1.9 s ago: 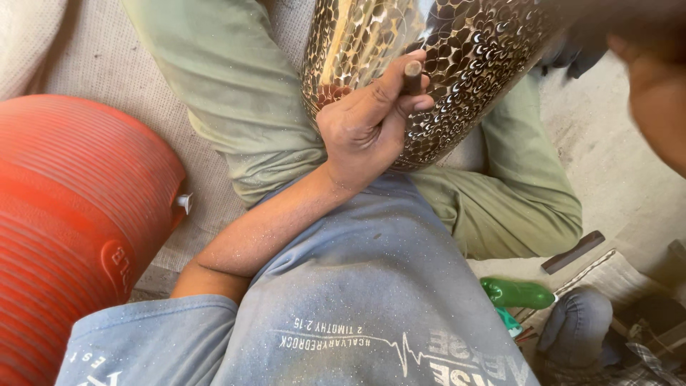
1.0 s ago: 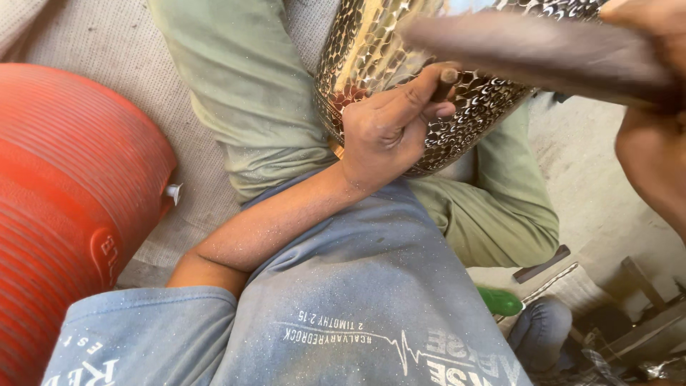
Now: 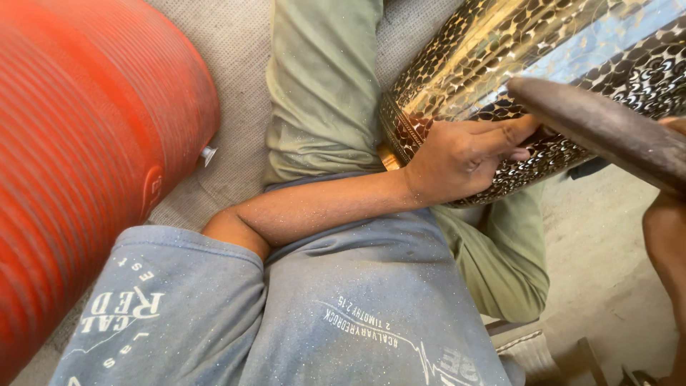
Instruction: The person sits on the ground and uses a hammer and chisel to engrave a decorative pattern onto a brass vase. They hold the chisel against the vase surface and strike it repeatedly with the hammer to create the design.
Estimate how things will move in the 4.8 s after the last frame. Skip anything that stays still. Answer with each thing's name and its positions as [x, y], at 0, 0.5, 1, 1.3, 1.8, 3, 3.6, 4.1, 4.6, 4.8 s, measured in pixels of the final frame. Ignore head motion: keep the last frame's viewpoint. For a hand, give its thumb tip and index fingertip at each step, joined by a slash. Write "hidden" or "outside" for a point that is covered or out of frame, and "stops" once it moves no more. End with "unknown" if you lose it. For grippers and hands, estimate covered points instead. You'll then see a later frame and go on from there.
small steel chisel: [525, 134] [528, 132] [495, 97] [525, 154] [510, 154] [497, 155] [500, 157] [502, 157] [520, 170] [529, 165]
dark wooden mallet stick: [606, 131] [670, 122] [633, 192] [547, 182] [562, 172] [547, 172] [551, 180] [570, 210] [546, 180] [588, 211]
left hand: [501, 146]/[545, 119] [491, 143]/[533, 118] [496, 134]/[517, 87] [501, 167]/[554, 142] [492, 163]/[541, 150] [481, 161]/[521, 157] [482, 163]/[526, 158] [482, 161]/[525, 163] [499, 170]/[552, 169] [503, 168]/[561, 164]
right hand: [650, 171]/[657, 173] [633, 166]/[631, 144] [581, 204]/[620, 201] [508, 201]/[564, 208] [551, 208]/[579, 191] [553, 211]/[580, 197] [555, 219]/[588, 204] [558, 227]/[582, 214] [550, 224]/[579, 216] [546, 206]/[584, 202]

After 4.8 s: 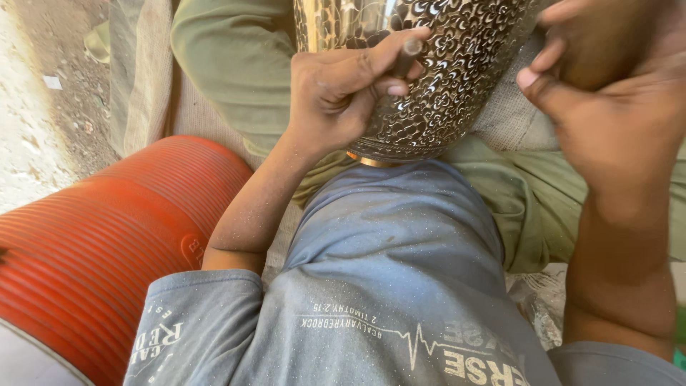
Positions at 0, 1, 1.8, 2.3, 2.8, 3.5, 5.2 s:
small steel chisel: [406, 58] [423, 31] [418, 20] [426, 16] [431, 31] [441, 18] hidden
dark wooden mallet stick: [606, 38] outside outside outside outside outside outside
engraved brass vase: [409, 59] [409, 59] [409, 59] [409, 59] [409, 59] [409, 59] [461, 16]
left hand: [402, 78]/[419, 32] [409, 59]/[419, 2] [424, 48]/outside [422, 48]/outside [421, 46]/outside [426, 48]/outside outside
right hand: [534, 75]/[580, 31] [591, 32]/outside outside outside outside [605, 1]/outside [587, 50]/[628, 24]

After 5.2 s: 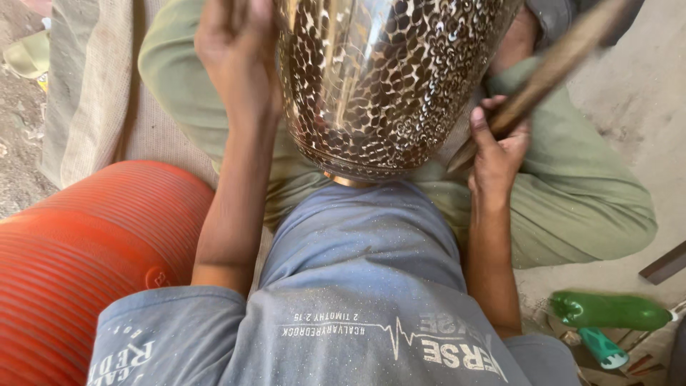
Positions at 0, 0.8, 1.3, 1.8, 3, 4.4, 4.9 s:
small steel chisel: hidden hidden [386, 127] [390, 125] [403, 121] [395, 129] [404, 118]
dark wooden mallet stick: [541, 80] [485, 126] [584, 90] [497, 92] [582, 65] [494, 79] [491, 81]
engraved brass vase: [388, 75] [384, 89] stops
left hand: outside [387, 138]/[393, 120] [384, 132]/[388, 109] [383, 130]/[386, 109] [385, 131]/[396, 106] [394, 130]/[394, 106] [395, 127]/[397, 99]
right hand: [477, 103]/[502, 86] [563, 135]/[560, 112] [561, 120]/[537, 101] [566, 118]/[529, 90] [534, 126]/[532, 98] [550, 103]/[529, 73] [588, 73]/[593, 58]

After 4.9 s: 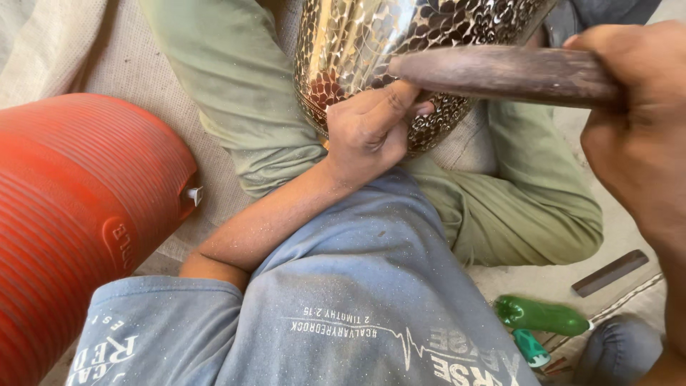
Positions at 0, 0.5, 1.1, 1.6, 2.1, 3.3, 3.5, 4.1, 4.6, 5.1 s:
small steel chisel: [432, 89] [448, 76] [460, 69] [466, 70] hidden [435, 74] [437, 73] [426, 73] [427, 66] [426, 65]
dark wooden mallet stick: [509, 75] [673, 82] [632, 20] [655, 97] [512, 83] [566, 69] [557, 66] [507, 52] [635, 79] [600, 61]
left hand: [415, 99]/[434, 65] [413, 98]/[443, 58] [425, 100]/[456, 51] [426, 97]/[459, 49] [410, 100]/[450, 62] [417, 90]/[461, 44] [413, 87]/[461, 43] [411, 81]/[443, 38] stops
right hand: [599, 83]/[608, 68] [620, 90]/[629, 75] [630, 78]/[633, 69] [606, 96]/[617, 63] [570, 106]/[603, 67] [574, 113]/[586, 87] [564, 112]/[575, 106] [585, 92]/[584, 73] [588, 89]/[576, 53] [586, 79]/[589, 58]

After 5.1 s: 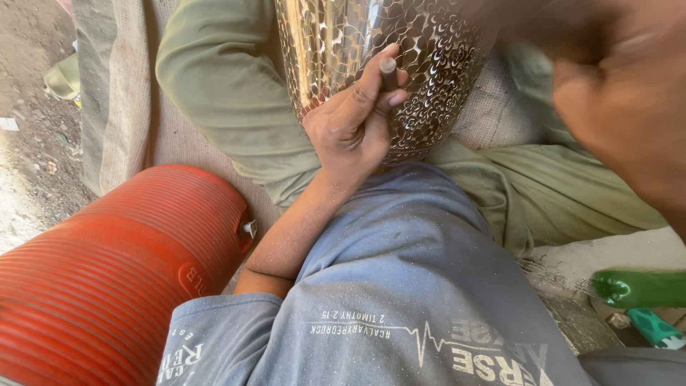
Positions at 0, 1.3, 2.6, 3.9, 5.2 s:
small steel chisel: [388, 74] [388, 83] [425, 82] [421, 67] [416, 81]
dark wooden mallet stick: [541, 24] [382, 46] [462, 68] [547, 89] [467, 81]
left hand: [385, 86]/[387, 47] [388, 90]/[388, 51] [408, 86]/[450, 53] [409, 85]/[442, 54] [404, 77]/[455, 62]
right hand: [536, 44]/[527, 25] [498, 53]/[483, 26] [510, 100]/[523, 73] [527, 101]/[531, 63] [506, 111]/[534, 85]

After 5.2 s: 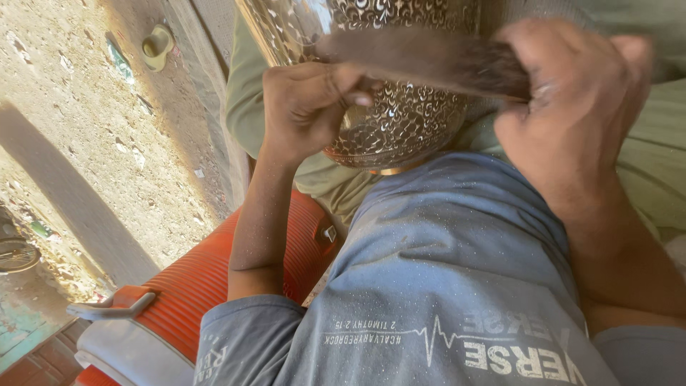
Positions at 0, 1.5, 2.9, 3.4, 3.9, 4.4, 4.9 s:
small steel chisel: [363, 84] [416, 67] [413, 67] [416, 66] [412, 94] [399, 92] [378, 102]
dark wooden mallet stick: [429, 60] [596, 52] [582, 63] [491, 61] [497, 56] [575, 70] [448, 93]
left hand: [363, 80]/[382, 54] [396, 82]/[423, 53] [388, 79]/[415, 66] [401, 69]/[427, 56] [377, 100]/[413, 70] [377, 98]/[405, 74] [371, 106]/[394, 81]
right hand: [500, 74]/[515, 33] [505, 88]/[527, 62] [506, 95]/[527, 74] [515, 93]/[539, 74] [511, 91]/[530, 47] [512, 103]/[528, 75] [502, 102]/[506, 80]

